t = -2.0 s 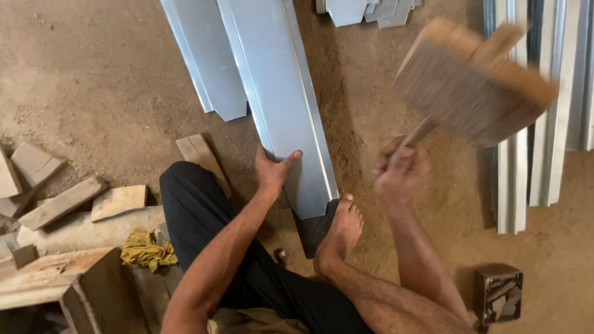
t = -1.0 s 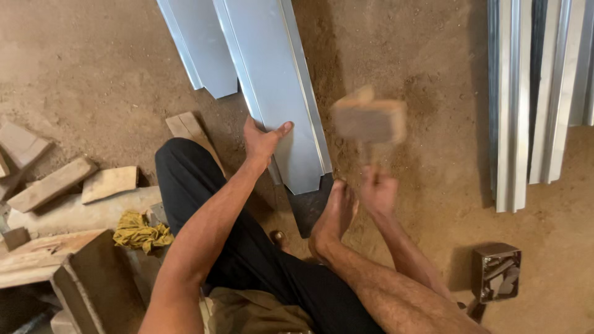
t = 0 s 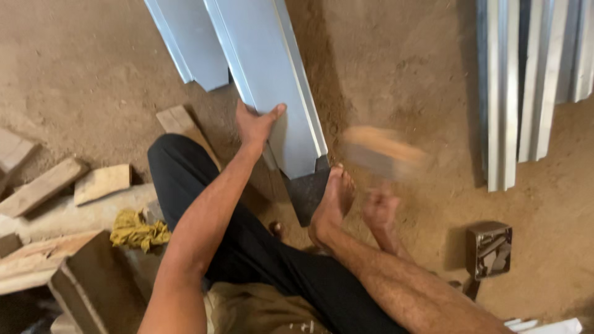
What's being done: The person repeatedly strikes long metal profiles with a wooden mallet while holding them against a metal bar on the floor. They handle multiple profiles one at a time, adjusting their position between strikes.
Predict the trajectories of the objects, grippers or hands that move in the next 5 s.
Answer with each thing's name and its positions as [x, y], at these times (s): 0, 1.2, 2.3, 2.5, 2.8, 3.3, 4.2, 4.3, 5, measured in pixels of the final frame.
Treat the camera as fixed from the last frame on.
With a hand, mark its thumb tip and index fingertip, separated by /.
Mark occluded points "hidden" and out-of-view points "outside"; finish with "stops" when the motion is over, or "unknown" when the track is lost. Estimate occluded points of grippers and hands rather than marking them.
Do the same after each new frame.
wooden mallet: [382, 153] [404, 120] [404, 120] [404, 120] [388, 144] [379, 149] [396, 133] stops
long notched metal profile: [260, 65] outside stops
long notched metal profile: hidden outside outside outside [254, 49] [256, 58] [248, 31] [243, 19] [240, 7]
left hand: [282, 105]/[258, 94] [230, 24]/[210, 5] outside outside [267, 99]/[236, 88] [280, 121]/[240, 105] [283, 127]/[248, 109] [283, 126]/[251, 106] [284, 129]/[247, 112]
right hand: [373, 184]/[372, 194] outside [298, 144]/[312, 115] [362, 160]/[383, 154] [383, 193]/[388, 190] [367, 184]/[367, 181] [335, 162]/[325, 170] [342, 158]/[334, 163] [330, 159]/[342, 149]

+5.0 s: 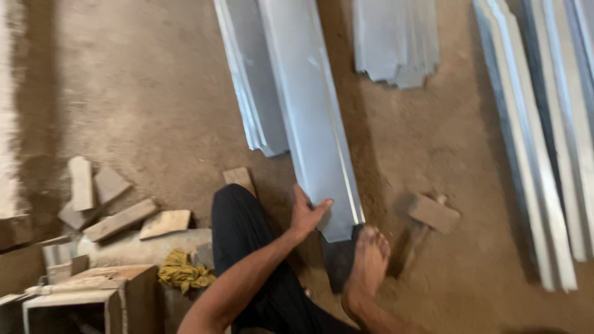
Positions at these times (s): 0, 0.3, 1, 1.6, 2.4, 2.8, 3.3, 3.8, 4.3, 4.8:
wooden mallet: [432, 214] [432, 214] [396, 76] outside [361, 8] [410, 28] [404, 93] [401, 138] [459, 109] [411, 136]
long notched metal profile: [308, 107] [304, 106] [304, 110] [302, 111] [303, 111] [304, 115] [307, 123] [307, 128] [307, 137] [310, 138]
left hand: [328, 199]/[297, 182] [330, 211]/[301, 192] [297, 45]/[266, 55] [294, 53]/[265, 63] [295, 50]/[263, 58] [297, 47]/[263, 55] [293, 49]/[267, 55] [311, 132]/[281, 127] [312, 153]/[296, 152] [315, 156]/[289, 155]
right hand: [370, 229]/[381, 223] [425, 214]/[470, 211] [389, 131]/[396, 132] outside/[351, 12] [371, 65]/[366, 80] [383, 105]/[375, 111] [391, 161]/[384, 175] [409, 196]/[402, 201] [401, 163]/[391, 169] [400, 196]/[393, 202]

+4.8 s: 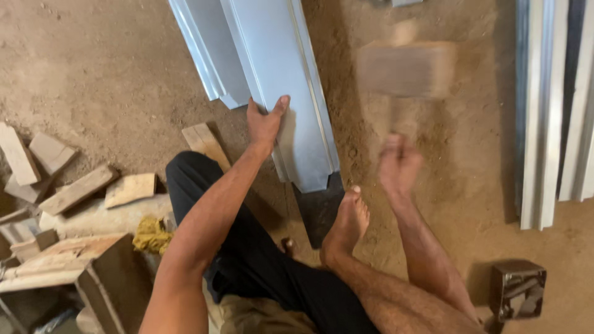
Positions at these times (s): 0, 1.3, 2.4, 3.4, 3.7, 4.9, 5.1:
wooden mallet: [405, 70] [409, 145] [414, 143] [452, 178] [478, 192] outside outside
long notched metal profile: [280, 74] [267, 11] [264, 14] [289, 78] [290, 82] [273, 33] [272, 34]
left hand: [287, 98]/[258, 97] [251, 88]/[260, 84] outside [306, 116]/[269, 92] [307, 116]/[268, 90] outside outside
right hand: [387, 143]/[378, 148] [388, 179]/[397, 176] [302, 116]/[342, 84] [405, 220]/[399, 216] [404, 209]/[396, 213] outside outside

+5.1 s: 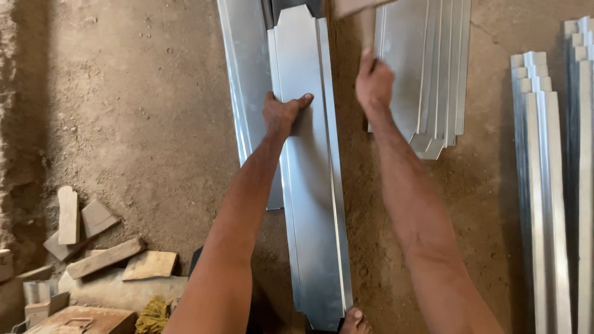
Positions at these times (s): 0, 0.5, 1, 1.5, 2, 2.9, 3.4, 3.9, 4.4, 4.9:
wooden mallet: [364, 9] [348, 41] [387, 78] [452, 148] [420, 194] [435, 179] [378, 215] [422, 292] outside [414, 297]
long notched metal profile: [309, 160] [310, 154] [311, 154] [310, 155] [311, 160] [312, 181] [314, 181] [314, 189] [316, 203] [317, 194]
left hand: [311, 96]/[276, 97] [311, 96]/[278, 97] [313, 96]/[276, 95] [315, 95]/[275, 93] [314, 96]/[275, 95] [317, 213]/[297, 200] [320, 202]/[287, 190] [320, 203]/[300, 191] stops
right hand: [373, 42]/[363, 69] [374, 79]/[370, 98] [387, 133]/[379, 145] [403, 174]/[389, 188] [400, 234]/[391, 240] [405, 223]/[394, 229] [386, 244]/[384, 249] [422, 298]/[407, 296] [416, 315]/[406, 327] [398, 317]/[397, 333]

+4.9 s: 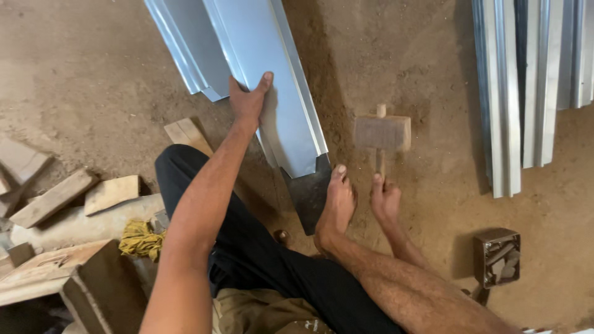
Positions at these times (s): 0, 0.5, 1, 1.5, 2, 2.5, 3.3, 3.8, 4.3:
wooden mallet: [382, 133] [374, 136] [374, 136] [374, 136] [374, 136] [374, 136] [379, 127] [374, 139] [359, 77]
long notched metal profile: [265, 65] [194, 8] [157, 3] stops
long notched metal profile: outside outside outside outside outside outside [254, 56] [255, 47] [255, 33]
left hand: [269, 76]/[248, 74] [190, 66]/[194, 77] [281, 8]/outside outside [280, 30]/[272, 28] [242, 17]/[220, 17] [284, 113]/[240, 92] [292, 154]/[258, 134] outside
right hand: [374, 177]/[375, 192] [385, 160]/[393, 155] outside outside [319, 169]/[357, 130] [349, 156]/[366, 143] [369, 183]/[367, 187] [372, 181]/[371, 189] [360, 131]/[359, 135]

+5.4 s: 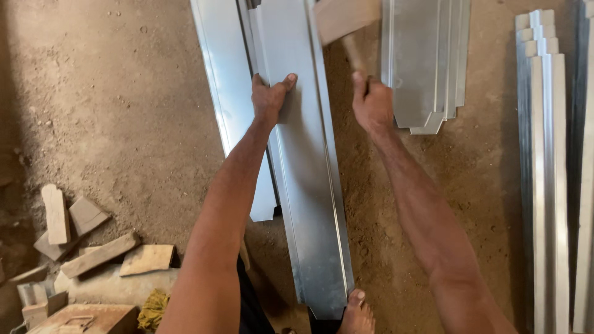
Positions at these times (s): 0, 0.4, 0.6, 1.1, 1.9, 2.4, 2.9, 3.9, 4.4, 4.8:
wooden mallet: [346, 19] [453, 77] [443, 90] [446, 178] [500, 237] [396, 154] [373, 207] [415, 232] [422, 258] [422, 258]
long notched metal profile: [302, 144] [304, 143] [301, 146] [303, 148] [303, 164] [301, 151] [304, 162] [308, 164] [300, 152] [292, 139]
left hand: [295, 76]/[261, 78] [297, 75]/[260, 75] [296, 76]/[261, 76] [299, 77]/[258, 73] [311, 207]/[295, 201] [308, 185]/[289, 174] [310, 183]/[282, 174] [298, 179]/[288, 175] unknown
right hand: [365, 66]/[361, 80] [392, 137]/[380, 146] [391, 162]/[385, 159] [400, 231]/[391, 236] [416, 267]/[403, 260] [393, 217]/[385, 227] [391, 253]/[386, 259] [399, 279]/[403, 292] [339, 217]/[370, 189] [307, 242]/[337, 215]

